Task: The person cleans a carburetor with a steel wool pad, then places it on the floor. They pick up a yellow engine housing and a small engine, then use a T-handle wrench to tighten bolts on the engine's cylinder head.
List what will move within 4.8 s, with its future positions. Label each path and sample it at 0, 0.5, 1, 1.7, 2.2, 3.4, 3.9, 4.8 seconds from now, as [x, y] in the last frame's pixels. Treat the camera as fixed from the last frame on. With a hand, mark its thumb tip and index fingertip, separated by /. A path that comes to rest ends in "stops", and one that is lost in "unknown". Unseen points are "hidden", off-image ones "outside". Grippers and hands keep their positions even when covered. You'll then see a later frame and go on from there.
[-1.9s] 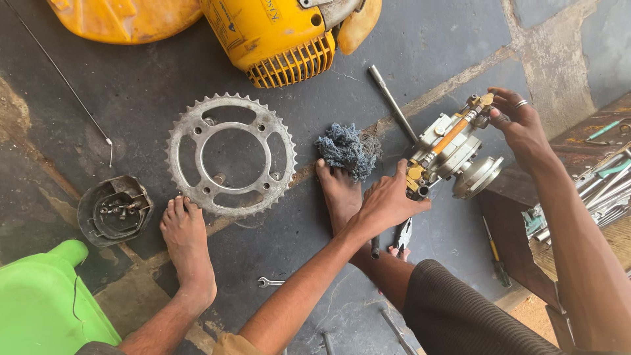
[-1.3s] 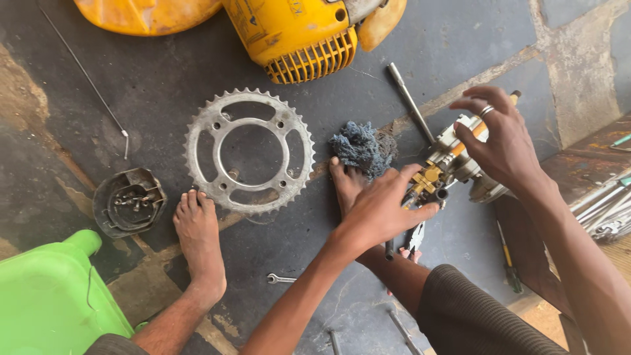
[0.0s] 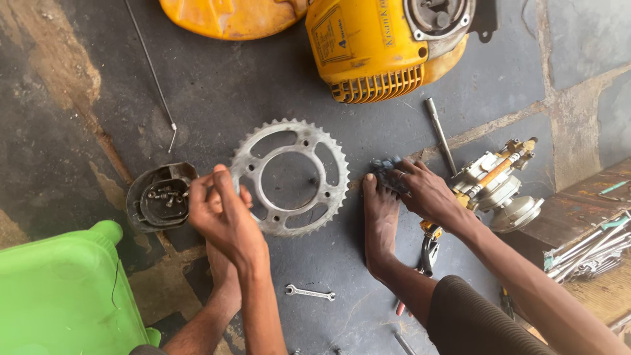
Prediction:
metal sprocket stand with legs: [290, 178] [290, 178] [290, 178] [290, 178] [303, 177] [163, 85] stops
blue-grey cleaning wad: [391, 174] [430, 185] [451, 175] [465, 187] stops
small yellow and black engine: [389, 41] [389, 41] [389, 41] [389, 41] [389, 41] [389, 41] [390, 47] [324, 137]
left hand: [219, 170]/[231, 177] [286, 148]/[266, 140] [377, 103]/[352, 91] [392, 168]/[374, 170] [419, 187]/[381, 197] [383, 56]/[365, 54] outside [400, 128]/[347, 141]
right hand: [399, 194]/[386, 168] [436, 192]/[436, 177] [457, 193]/[457, 193] [474, 236]/[477, 236] [466, 218]/[452, 202] [540, 111]/[551, 91] [558, 1]/outside [467, 96]/[468, 95]

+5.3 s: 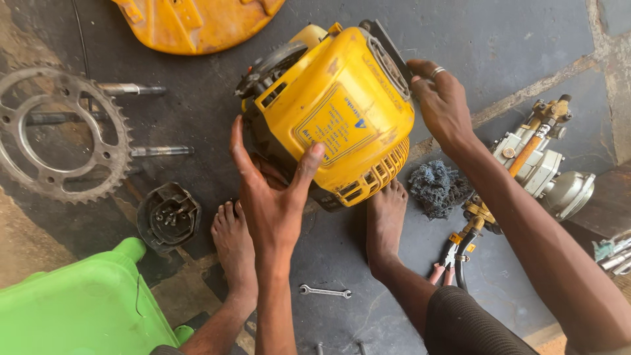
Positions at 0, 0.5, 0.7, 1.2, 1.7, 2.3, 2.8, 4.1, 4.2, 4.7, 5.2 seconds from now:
small yellow and black engine: [328, 116] [326, 117] [326, 118] [311, 144] [333, 119] [356, 112] [326, 112] [306, 132] [306, 130] [302, 133] [305, 153]
teal T-handle wrench: hidden hidden hidden hidden hidden hidden hidden outside outside outside [630, 293]
left hand: [322, 153]/[239, 119] [260, 121]/[249, 94] [258, 131]/[252, 111] [263, 135]/[254, 137] [412, 66]/[365, 48] [471, 97]/[466, 68] [426, 123]/[428, 102] [318, 114]/[293, 72] [331, 99]/[301, 58] [351, 89]/[337, 67] [315, 124]/[297, 89]
right hand: [412, 74]/[405, 59] [413, 168]/[415, 124] [412, 156]/[400, 134] [398, 153]/[369, 144] [420, 155]/[381, 147] [444, 124]/[408, 128] [417, 156]/[389, 142] outside/[547, 348] outside/[518, 348] [506, 353]/[504, 344] outside

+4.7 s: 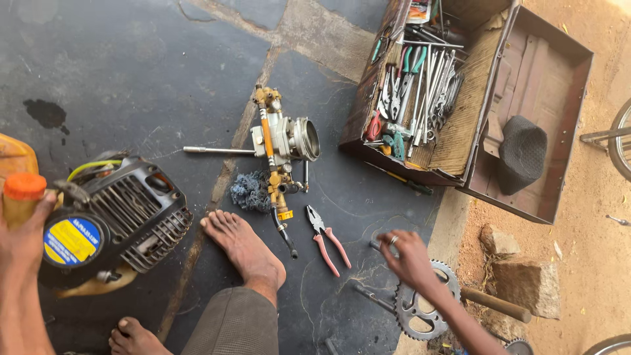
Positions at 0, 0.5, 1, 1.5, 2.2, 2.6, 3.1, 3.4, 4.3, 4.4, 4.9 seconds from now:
small yellow and black engine: [101, 225] [117, 236] [124, 227] [127, 222] [129, 215] [130, 213] [131, 212] [129, 213] [111, 218] stops
teal T-handle wrench: [396, 144] [393, 143] [395, 136] [201, 161] [91, 211] [87, 233] [90, 235] [103, 230] [95, 234] [94, 235] [89, 237]
left hand: [56, 183]/[42, 177] [53, 220]/[11, 211] [40, 228]/outside [24, 230]/outside [35, 219]/outside [37, 218]/outside [39, 217]/outside [35, 215]/outside [69, 202]/outside [74, 201]/outside [78, 203]/outside
right hand: [382, 244]/[379, 240] [392, 130]/[397, 127] [396, 115]/[402, 117] [229, 178]/[187, 158] [128, 207]/[60, 205] [134, 227]/[51, 220] [129, 233]/[60, 222] [117, 228]/[79, 205] [109, 214]/[86, 219] [109, 218]/[77, 225] [115, 223]/[78, 230]

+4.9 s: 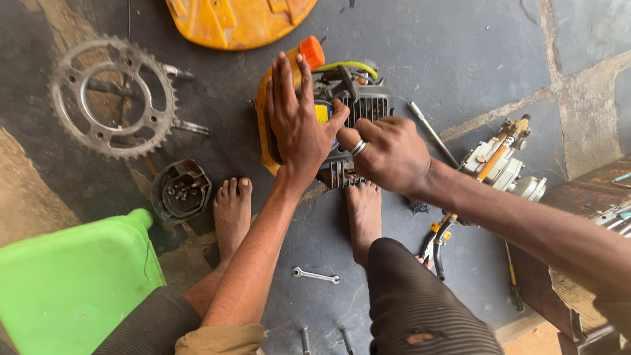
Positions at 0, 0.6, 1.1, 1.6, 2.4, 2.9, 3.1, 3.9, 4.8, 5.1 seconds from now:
teal T-handle wrench: [343, 146] hidden hidden [339, 163] [333, 179] [325, 181] [329, 180] [335, 169] [338, 163] [343, 167]
left hand: [337, 102]/[299, 56] [352, 104]/[343, 45] [345, 108]/[338, 76] [330, 178]/[337, 169] [329, 177]/[346, 165] [340, 178]/[347, 167] [331, 175]/[346, 165] [341, 175]/[345, 168] [340, 171]/[335, 167] [337, 177]/[348, 164]
right hand: [364, 152]/[352, 140] [303, 186]/[315, 157] [355, 190]/[333, 174] [368, 220]/[337, 214] [411, 184]/[388, 173] [420, 167]/[400, 158] [426, 165]/[402, 160] [436, 169]/[408, 159] [425, 171]/[398, 156] [420, 174]/[392, 155]

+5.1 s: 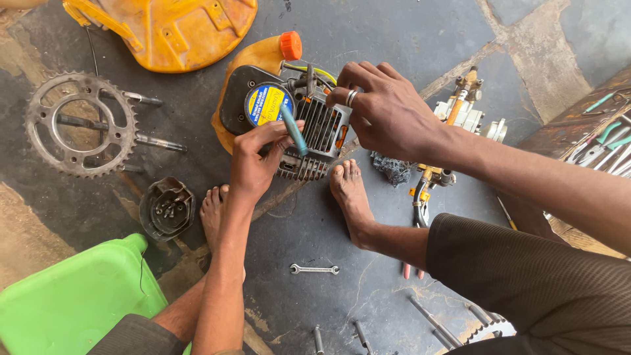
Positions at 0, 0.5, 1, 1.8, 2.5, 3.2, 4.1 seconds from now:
teal T-handle wrench: [293, 129] [284, 126] [291, 126] [282, 154] [285, 145] [292, 134] [279, 140]
left hand: [291, 140]/[296, 124] [293, 133]/[284, 129] [286, 135]/[296, 119] [296, 146]/[294, 137] [303, 137]/[288, 126] [289, 141]/[291, 127] [275, 144]/[276, 125]
right hand: [364, 115]/[332, 103] [364, 118]/[333, 105] [316, 126]/[310, 101] [289, 146]/[270, 122] [312, 112]/[299, 80] [318, 114]/[304, 85] [290, 151]/[274, 126]

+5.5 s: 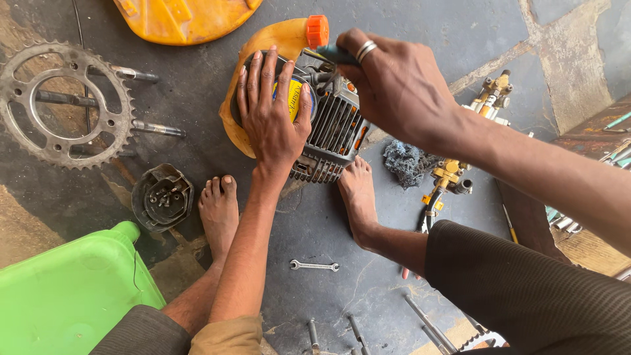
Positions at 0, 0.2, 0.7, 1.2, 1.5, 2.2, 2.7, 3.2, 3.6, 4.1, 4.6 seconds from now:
teal T-handle wrench: [337, 55] [332, 65] hidden hidden hidden hidden [350, 111] [348, 111] [350, 113] [332, 117] [333, 96]
left hand: [306, 87]/[290, 60] [305, 84]/[288, 56] [309, 72]/[286, 52] [310, 73]/[297, 57] [316, 77]/[303, 57] [321, 75]/[318, 53] [330, 114]/[334, 100] [336, 110]/[352, 96] [347, 111]/[339, 91] [349, 109]/[340, 93] [342, 103]/[337, 86]
right hand: [341, 65]/[346, 48] [342, 86]/[348, 71] [321, 84]/[324, 61] [337, 85]/[333, 72] [346, 102]/[331, 99] [367, 127]/[365, 112] [371, 118]/[321, 100] [348, 181]/[342, 165] [349, 181]/[342, 170] [346, 180]/[343, 170] [342, 175]/[339, 168]

